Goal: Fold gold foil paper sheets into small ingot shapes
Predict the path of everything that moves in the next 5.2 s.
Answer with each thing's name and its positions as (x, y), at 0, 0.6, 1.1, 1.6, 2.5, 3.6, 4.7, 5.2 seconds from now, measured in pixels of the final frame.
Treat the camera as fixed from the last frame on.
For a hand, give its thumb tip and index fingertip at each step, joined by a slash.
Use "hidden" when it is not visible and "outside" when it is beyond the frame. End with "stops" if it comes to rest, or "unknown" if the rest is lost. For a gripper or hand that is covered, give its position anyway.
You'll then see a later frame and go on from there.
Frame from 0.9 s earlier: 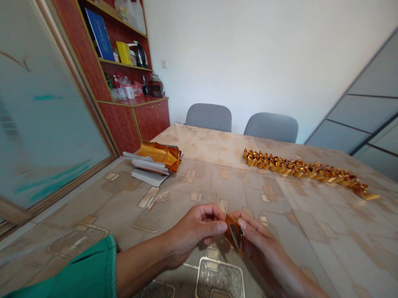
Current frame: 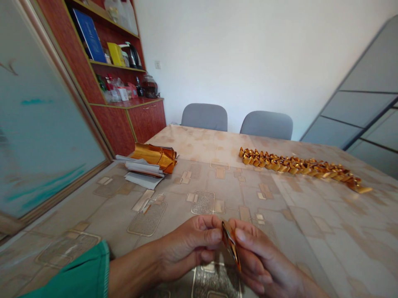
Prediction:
folded gold foil paper ingot: (231, 244) (231, 248) (225, 236) (223, 236) (226, 234) (224, 235) (221, 239) (224, 228)
left hand: (226, 236)/(226, 238) (224, 240)/(225, 227) (222, 234)/(221, 218) (228, 235)/(221, 221) (224, 227)/(223, 217) (225, 229)/(220, 221) (225, 241)/(220, 223) (225, 233)/(220, 218)
right hand: (237, 228)/(229, 242) (234, 231)/(229, 243) (232, 225)/(236, 242) (228, 225)/(234, 247) (231, 225)/(240, 252) (231, 226)/(248, 260) (229, 231)/(232, 248) (232, 224)/(229, 230)

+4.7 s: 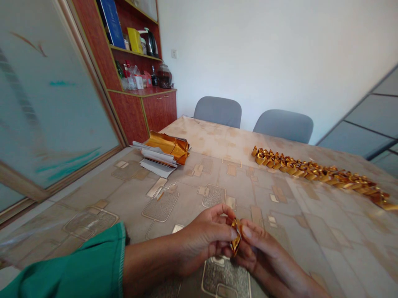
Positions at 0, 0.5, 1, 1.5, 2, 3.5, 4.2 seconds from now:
folded gold foil paper ingot: (236, 236) (238, 226) (238, 223) (243, 223) (241, 226) (240, 239) (236, 243)
left hand: (241, 239)/(234, 220) (242, 231)/(234, 215) (238, 222)/(235, 212) (242, 231)/(237, 214) (239, 232)/(238, 220) (238, 228)/(237, 224) (241, 241)/(240, 231)
right hand: (246, 229)/(246, 247) (247, 223)/(242, 228) (248, 226)/(242, 226) (245, 238)/(242, 231) (251, 235)/(244, 237) (249, 226)/(257, 260) (245, 232)/(250, 264)

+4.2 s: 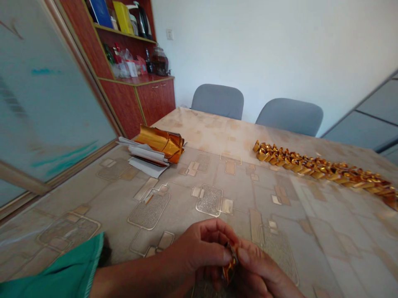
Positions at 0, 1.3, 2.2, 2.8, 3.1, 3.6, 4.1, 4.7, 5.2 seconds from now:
folded gold foil paper ingot: (230, 262) (235, 256) (237, 261) (230, 256) (237, 247) (234, 244) (235, 248) (226, 257) (237, 253)
left hand: (237, 261)/(236, 246) (236, 252)/(238, 238) (237, 251)/(239, 236) (235, 260)/(235, 242) (232, 246)/(236, 229) (233, 241)/(235, 227) (234, 247)/(238, 233) (227, 266)/(234, 243) (231, 252)/(239, 237)
right hand: (242, 251)/(246, 289) (246, 242)/(257, 287) (250, 249)/(246, 285) (244, 246)/(253, 291) (249, 240)/(249, 271) (245, 247)/(235, 250) (254, 245)/(261, 291) (240, 253)/(238, 277) (247, 244)/(262, 285)

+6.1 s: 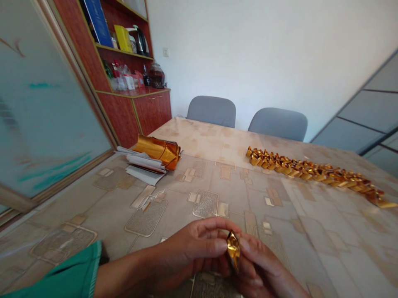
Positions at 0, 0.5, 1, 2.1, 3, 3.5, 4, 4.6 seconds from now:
folded gold foil paper ingot: (233, 250) (236, 263) (229, 257) (228, 279) (232, 255) (230, 256) (227, 255) (231, 253)
left hand: (230, 245)/(239, 233) (232, 263)/(239, 245) (233, 251)/(233, 243) (233, 256)/(232, 249) (232, 264)/(238, 233) (230, 252)/(232, 233) (233, 246)/(233, 238) (231, 246)/(235, 235)
right hand: (243, 238)/(251, 275) (246, 247)/(251, 278) (239, 246)/(243, 274) (231, 266)/(231, 273) (238, 243)/(219, 234) (240, 242)/(249, 272) (236, 243)/(254, 285) (238, 242)/(255, 280)

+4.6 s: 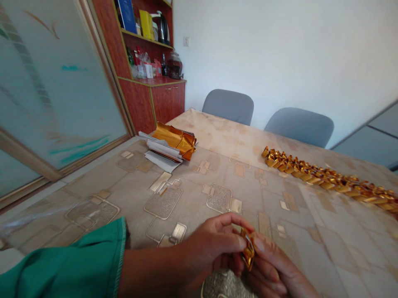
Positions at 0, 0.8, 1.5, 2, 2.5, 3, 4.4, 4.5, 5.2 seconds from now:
folded gold foil paper ingot: (248, 249) (245, 252) (252, 252) (244, 254) (249, 253) (246, 256) (259, 253) (256, 258) (252, 232)
left hand: (250, 243)/(253, 233) (252, 243)/(245, 232) (248, 241)/(244, 230) (249, 244)/(244, 233) (246, 243)/(243, 232) (245, 238)/(244, 229) (254, 263)/(258, 234) (257, 267)/(253, 240) (252, 241)/(241, 227)
right hand: (256, 240)/(270, 280) (254, 242)/(270, 281) (261, 243)/(281, 285) (255, 243)/(271, 281) (257, 241)/(277, 281) (256, 244)/(277, 284) (265, 242)/(279, 274) (262, 240)/(275, 273) (256, 247)/(254, 246)

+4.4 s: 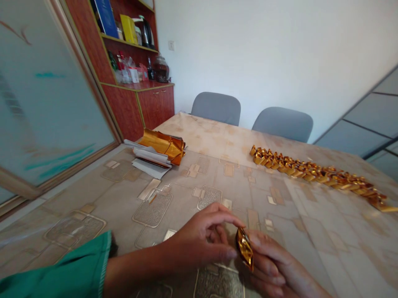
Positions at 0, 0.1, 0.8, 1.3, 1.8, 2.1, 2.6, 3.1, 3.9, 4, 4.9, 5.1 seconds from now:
folded gold foil paper ingot: (245, 248) (243, 254) (238, 230) (238, 236) (232, 234) (232, 233) (231, 231) (230, 231) (234, 224) stops
left hand: (240, 259)/(244, 231) (243, 262)/(239, 237) (238, 238)/(229, 226) (230, 231)/(227, 221) (228, 233)/(229, 220) (230, 232)/(232, 220) (227, 227)/(229, 220) (227, 229)/(232, 221) (234, 238)/(232, 215) (234, 237)/(232, 214) (235, 227)/(233, 218) (236, 228)/(227, 218)
right hand: (250, 237)/(264, 265) (247, 236)/(260, 266) (242, 243)/(239, 242) (240, 250)/(235, 243) (244, 251)/(231, 237) (244, 253)/(229, 234) (245, 252)/(231, 235) (240, 249)/(227, 232) (245, 242)/(235, 234) (246, 240)/(235, 234) (244, 232)/(235, 232) (243, 233)/(233, 235)

